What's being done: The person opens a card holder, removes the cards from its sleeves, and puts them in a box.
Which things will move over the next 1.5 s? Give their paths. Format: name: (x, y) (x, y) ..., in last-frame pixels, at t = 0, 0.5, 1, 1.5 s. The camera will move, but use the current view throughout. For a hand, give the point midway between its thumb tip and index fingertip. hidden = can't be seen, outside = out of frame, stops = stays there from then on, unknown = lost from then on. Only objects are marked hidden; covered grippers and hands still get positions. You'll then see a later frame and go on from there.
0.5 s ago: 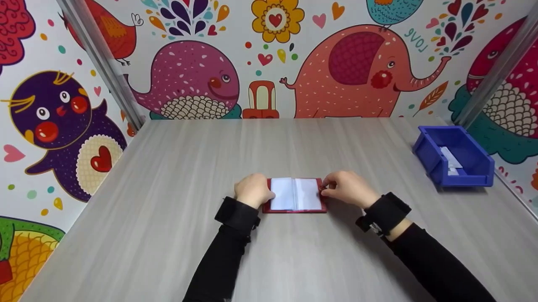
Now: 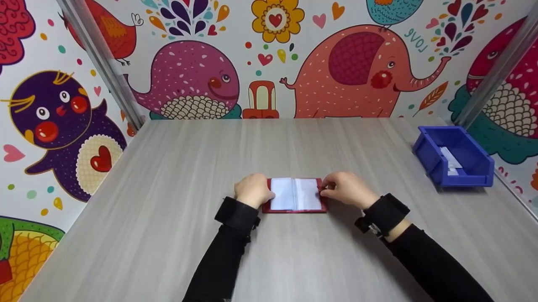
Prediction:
right hand: (322, 195) (318, 197) (315, 200) (315, 203)

